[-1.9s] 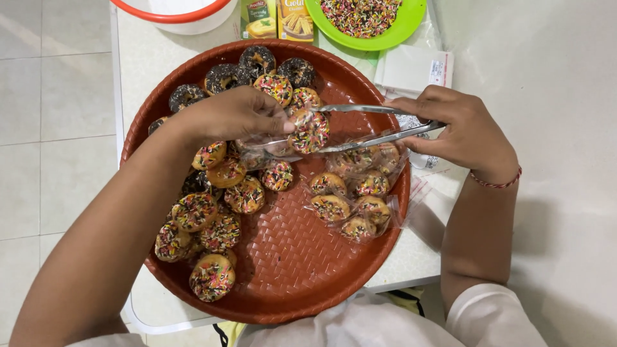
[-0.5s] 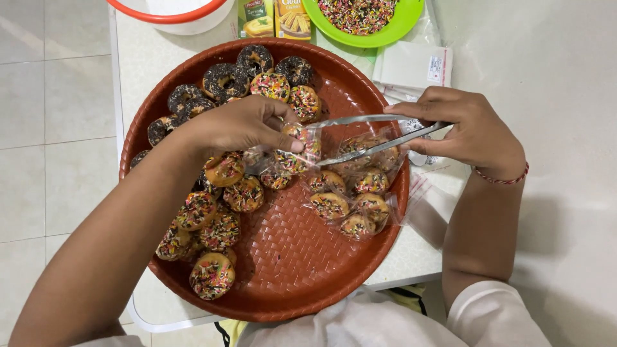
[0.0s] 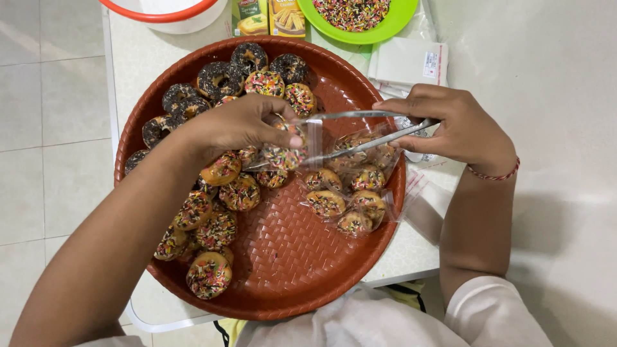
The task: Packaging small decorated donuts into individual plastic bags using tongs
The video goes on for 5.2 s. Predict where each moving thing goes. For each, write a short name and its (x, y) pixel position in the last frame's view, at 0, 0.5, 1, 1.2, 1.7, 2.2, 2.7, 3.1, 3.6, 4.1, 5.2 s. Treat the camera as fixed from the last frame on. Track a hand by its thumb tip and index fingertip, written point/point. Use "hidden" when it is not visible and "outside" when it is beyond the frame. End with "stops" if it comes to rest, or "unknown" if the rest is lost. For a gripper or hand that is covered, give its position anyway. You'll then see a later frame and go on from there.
metal tongs: (371, 129) (375, 132) (435, 115) (453, 113) (482, 119) (331, 252) (311, 247) stops
rainbow sprinkle donut: (285, 147) (282, 143) (294, 103) (329, 103) (368, 119) stops
clear plastic bag: (287, 146) (290, 141) (306, 106) (341, 101) (370, 112) stops
clear plastic bag: hidden hidden hidden hidden hidden hidden hidden (423, 196) (430, 205) (336, 149) (315, 135)
left hand: (300, 144)/(296, 137) (303, 138)/(295, 129) (310, 97)/(304, 95) (334, 89)/(340, 85) (368, 96)/(360, 88) (318, 166)/(318, 148) (340, 169)/(341, 162) (322, 167)/(327, 163) (312, 161)/(316, 159) (354, 180)/(353, 144) (301, 147)/(313, 137)
right hand: (396, 139)/(378, 105) (401, 137)/(387, 111) (451, 132)/(447, 99) (477, 131)/(472, 98) (498, 138)/(509, 106) (345, 279)/(346, 234) (345, 280)/(346, 242) (423, 211)/(438, 200) (453, 195)/(446, 197) (362, 135)/(368, 136) (336, 165)/(342, 171)

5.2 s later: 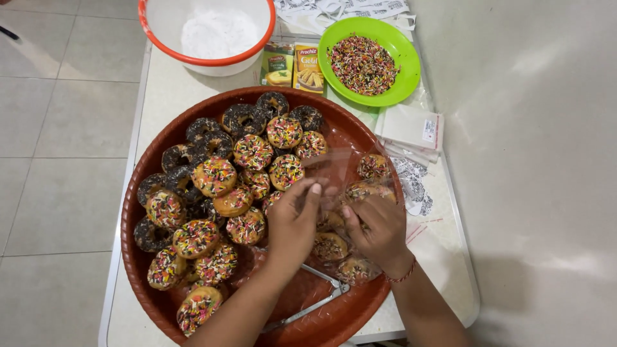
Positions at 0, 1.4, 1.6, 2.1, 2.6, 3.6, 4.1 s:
clear plastic bag: (328, 178) (352, 225) (358, 215) (341, 188) (339, 192) (345, 190) (344, 203)
left hand: (315, 187)/(326, 180) (352, 222)/(358, 210) (348, 209)/(359, 208) (335, 193)/(318, 157) (306, 186)/(310, 160) (330, 208)/(312, 155) (331, 200)/(316, 154)
right hand: (345, 208)/(349, 215) (365, 229)/(368, 210) (368, 220)/(375, 212) (360, 205)/(368, 204) (332, 231)/(328, 202) (330, 241)/(334, 194) (328, 253)/(319, 205)

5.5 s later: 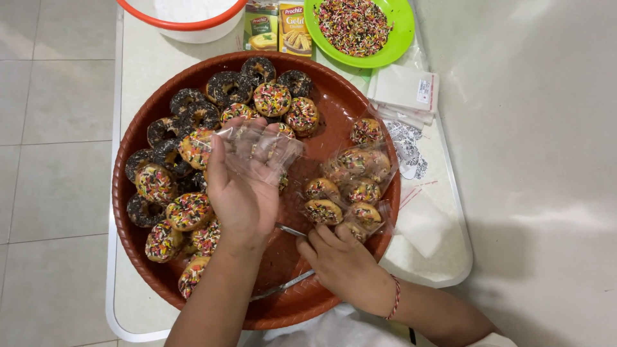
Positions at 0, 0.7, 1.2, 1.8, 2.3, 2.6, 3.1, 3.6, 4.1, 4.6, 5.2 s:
metal tongs: (297, 258) (355, 121) (315, 103) (352, 157) (349, 152) (344, 152) (339, 151) (340, 152) (336, 153) (354, 186) (351, 209)
rainbow sprinkle donut: (272, 99) (272, 99) (266, 96) (287, 147) (289, 140) (284, 137) (283, 131) (270, 132) (268, 128) (229, 109) (355, 107)
clear plastic bag: (258, 152) (218, 145) (221, 145) (234, 139) (265, 138) (271, 133) (275, 128) (262, 127) (275, 130) (240, 112) (360, 106)
left hand: (216, 139)/(240, 124) (178, 139)/(204, 123) (183, 139)/(198, 119) (212, 138)/(199, 118) (245, 135)/(226, 104) (268, 135)/(227, 114) (276, 136)/(245, 116) (263, 136)/(231, 120) (290, 142)/(251, 126) (246, 135)/(216, 106) (342, 89)/(369, 61)
right hand: (316, 257)/(306, 244) (385, 151)/(381, 108) (337, 121)/(335, 93) (372, 178)/(372, 142) (373, 177)/(373, 142) (368, 174)/(370, 142) (362, 173)/(365, 142) (367, 174)/(367, 148) (366, 175)/(364, 148) (382, 201)/(370, 166) (375, 222)/(361, 185)

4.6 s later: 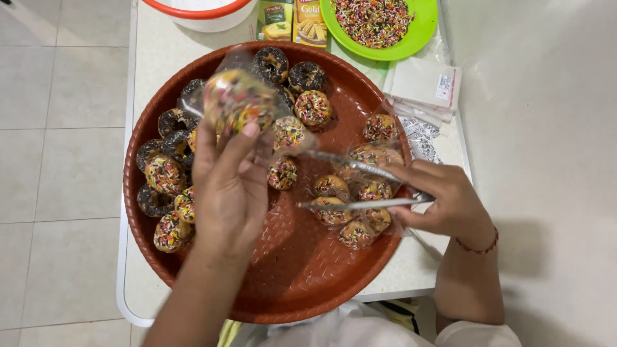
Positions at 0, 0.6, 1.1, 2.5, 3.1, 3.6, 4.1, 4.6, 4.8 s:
metal tongs: (364, 186) (360, 209) (364, 214) (324, 240) stops
rainbow sprinkle donut: (238, 102) (371, 102) (365, 107) (354, 100) stops
clear plastic bag: (249, 106) (374, 103) (370, 107) (358, 96) stops
clear plastic bag: hidden hidden hidden (422, 224) (429, 211) (323, 165) (325, 186) (310, 168) (307, 172)
spare clear plastic bag: hidden hidden hidden (424, 231) (426, 224) (322, 192) (377, 164) (427, 206) (423, 218)
left hand: (254, 131)/(225, 100) (357, 83)/(387, 54) (367, 85)/(383, 81) (284, 156)/(274, 139) (310, 163)/(302, 143) (309, 161)/(321, 146) (321, 166)/(327, 153) (299, 158)/(305, 141) (301, 161)/(298, 141)
right hand: (394, 202)/(383, 166) (385, 224)/(372, 186) (385, 232)/(375, 191) (417, 224)/(435, 236) (452, 196)/(442, 208) (333, 187)/(325, 173) (400, 159)/(430, 118) (430, 188)/(426, 172) (425, 180)/(430, 147)

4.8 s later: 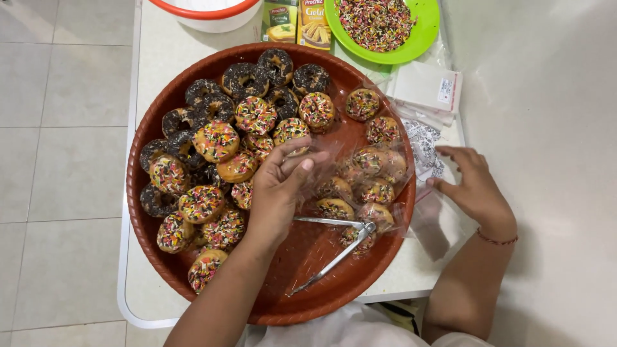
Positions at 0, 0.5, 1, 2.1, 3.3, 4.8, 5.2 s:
clear plastic bag: (318, 173) (332, 175) (341, 158) (312, 166) (314, 158) (308, 164) (270, 164)
left hand: (312, 163)/(309, 143) (329, 173)/(322, 141) (332, 175)/(322, 139) (290, 153)/(300, 127) (293, 145)/(294, 156) (287, 151)/(278, 133) (249, 164)/(232, 144)
right hand: (430, 182)/(435, 149) (355, 167)/(349, 148) (365, 136)/(370, 154) (359, 163)/(327, 168) (372, 168)/(325, 167) (332, 211)/(310, 182) (341, 264)/(317, 224)

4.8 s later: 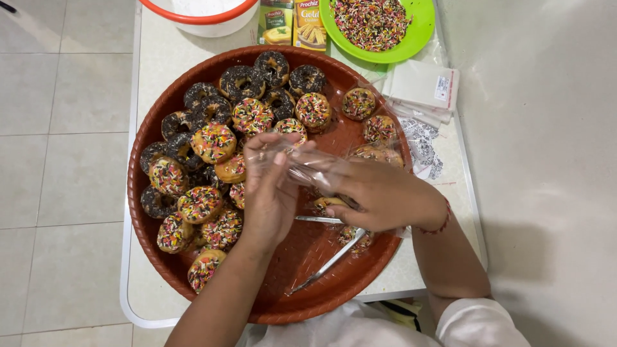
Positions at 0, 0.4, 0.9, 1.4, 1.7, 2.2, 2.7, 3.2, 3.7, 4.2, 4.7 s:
metal tongs: (332, 241) (325, 245) (328, 236) (331, 126) (301, 129) (342, 132) (360, 177) (360, 174) (358, 164) (355, 167) (352, 168)
rainbow sprinkle donut: (252, 116) (252, 116) (252, 116) (252, 116) (252, 116) (288, 110) (302, 167) (301, 164) (303, 150) (302, 150) (298, 152)
clear plastic bag: (301, 166) (262, 167) (300, 228) (340, 250) (343, 247) (230, 167) (235, 153) (258, 154) (270, 149) (277, 142) (283, 145)
left hand: (280, 153)/(271, 136) (241, 167)/(225, 148) (312, 235)/(317, 225) (334, 263)/(334, 245) (344, 258)/(345, 240) (211, 169)/(199, 147) (207, 159)/(213, 131) (229, 156)/(232, 133) (239, 155)/(233, 130) (264, 157)/(259, 129) (285, 157)/(272, 140)
right hand: (325, 212)/(304, 184) (337, 265)/(312, 226) (334, 244)/(311, 227) (343, 161)/(345, 109) (313, 158)/(313, 110) (356, 167)/(361, 118) (377, 205)/(375, 157) (368, 198)/(371, 153) (371, 183)/(379, 148) (371, 187)/(376, 148) (366, 191)/(370, 149)

